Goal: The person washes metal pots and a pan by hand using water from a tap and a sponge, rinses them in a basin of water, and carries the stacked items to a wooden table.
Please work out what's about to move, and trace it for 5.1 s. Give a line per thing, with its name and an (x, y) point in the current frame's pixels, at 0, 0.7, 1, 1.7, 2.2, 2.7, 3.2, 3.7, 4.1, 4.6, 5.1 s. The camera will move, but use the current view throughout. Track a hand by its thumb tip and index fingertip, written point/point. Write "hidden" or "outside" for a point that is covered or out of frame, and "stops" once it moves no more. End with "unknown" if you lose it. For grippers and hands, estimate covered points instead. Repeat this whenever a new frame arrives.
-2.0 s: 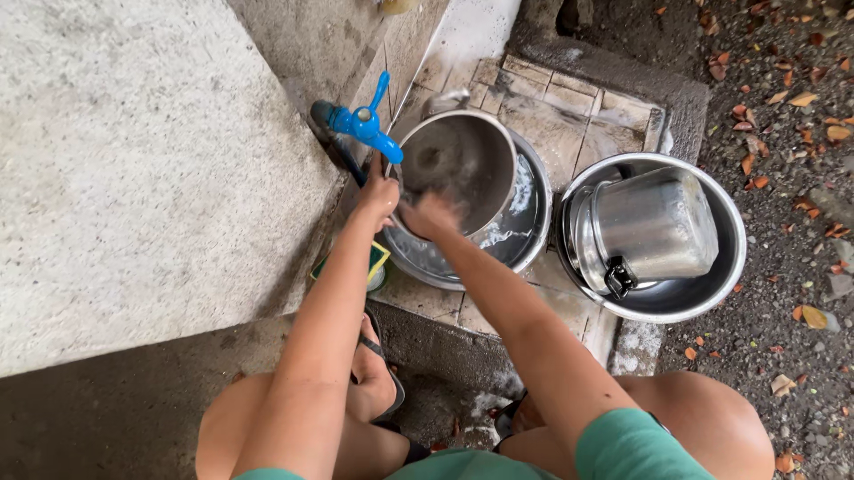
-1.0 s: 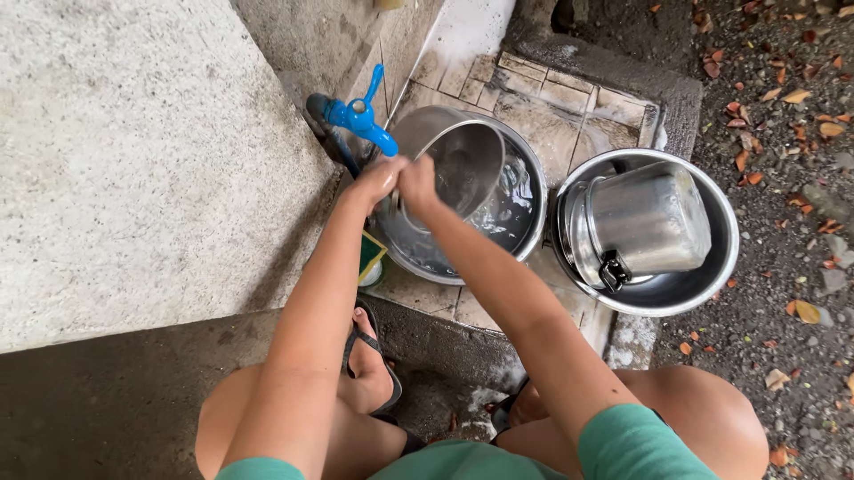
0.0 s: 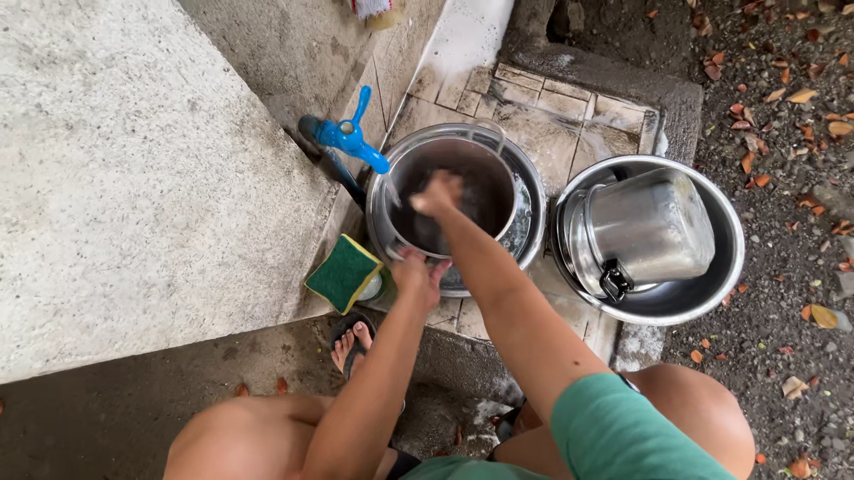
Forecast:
metal pot with blackened bottom: (450, 195) (435, 187) (443, 237) (414, 303) (437, 351) (481, 336) (532, 374) outside (771, 427) outside outside
tall steel pot with black handles: (645, 228) (645, 228) (645, 228) (645, 228) (645, 228) (645, 228) (645, 228) (645, 228) (645, 228) (645, 228) (654, 282)
left hand: (418, 250)/(417, 247) (406, 227)/(406, 217) (384, 175)/(369, 153) (385, 173)/(386, 166) (420, 105)/(365, 91) (399, 141)/(372, 112) (390, 235)/(399, 237) (406, 243)/(428, 246) (461, 236)/(483, 230) (607, 208)/(629, 213) (566, 201)/(588, 198)
right hand: (408, 194)/(423, 165) (417, 234)/(423, 233) (429, 241)/(423, 220) (384, 180)/(390, 172) (427, 161)/(428, 173) (525, 164)/(496, 169) (543, 226)/(513, 223) (541, 254)/(511, 257) (629, 239)/(597, 232) (715, 300)/(700, 285) (605, 288)/(598, 283)

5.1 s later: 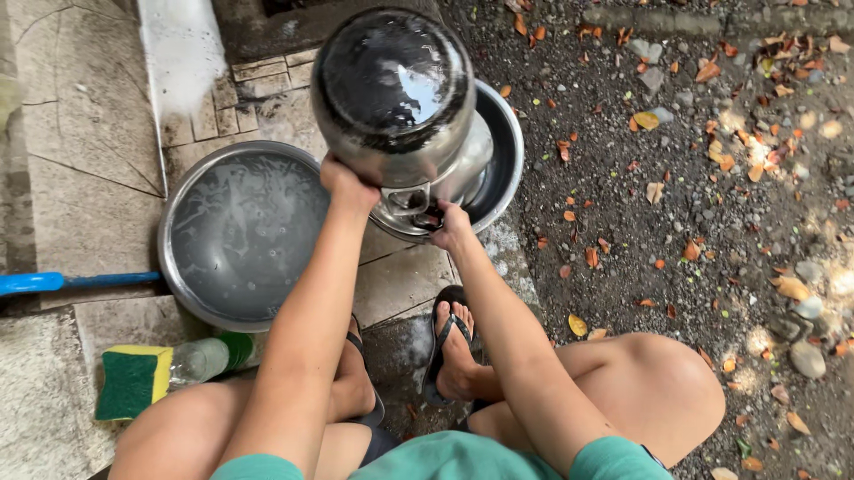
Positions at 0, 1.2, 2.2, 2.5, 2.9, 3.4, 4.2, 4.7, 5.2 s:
metal pot with blackened bottom: (392, 99) (357, 134) (440, 185) (440, 185) (440, 185) hidden hidden hidden hidden
tall steel pot with black handles: (456, 163) (482, 115) (482, 108) (471, 127) (448, 132) (459, 139) (491, 95) (590, 3) (755, 316)
steel basin with dark interior: (470, 180) (470, 180) (470, 180) (470, 180) (415, 136) (406, 98) outside hidden hidden
left hand: (339, 150)/(355, 134) (339, 179)/(353, 157) (411, 156)/(421, 156) (409, 167)/(411, 163) (387, 180)/(369, 170) (371, 132)/(353, 143) (353, 89)/(341, 99) (317, 109)/(320, 123) outside/(307, 461)
right hand: (436, 192)/(429, 192) (481, 175)/(472, 173) (509, 167)/(501, 171) (495, 180)/(485, 185) (492, 174)/(507, 164) (529, 161)/(543, 145) (576, 140)/(589, 133) (733, 6)/(726, 19) outside/(810, 194)

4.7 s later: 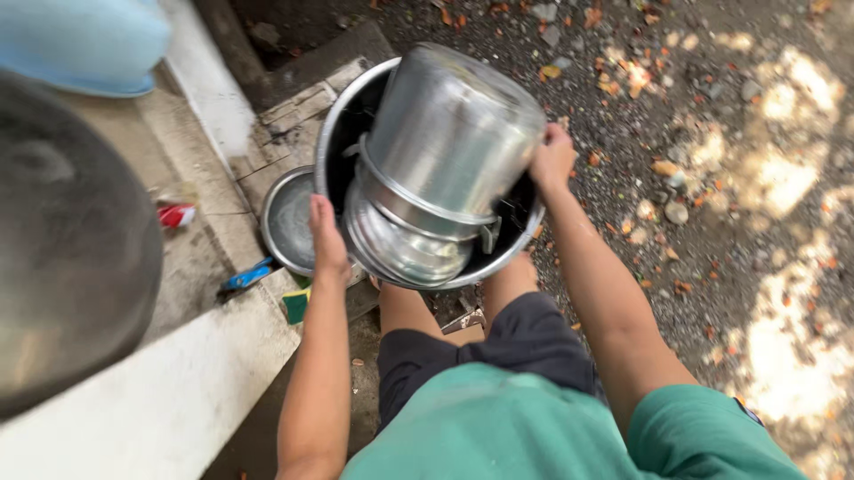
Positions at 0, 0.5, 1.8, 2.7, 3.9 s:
tall steel pot with black handles: (447, 140) (490, 289) outside outside outside
steel basin with dark interior: (430, 176) (459, 317) outside outside outside
left hand: (315, 198)/(314, 192) (337, 385)/(322, 361) outside outside outside
right hand: (530, 127)/(534, 127) (564, 254)/(551, 230) outside outside outside

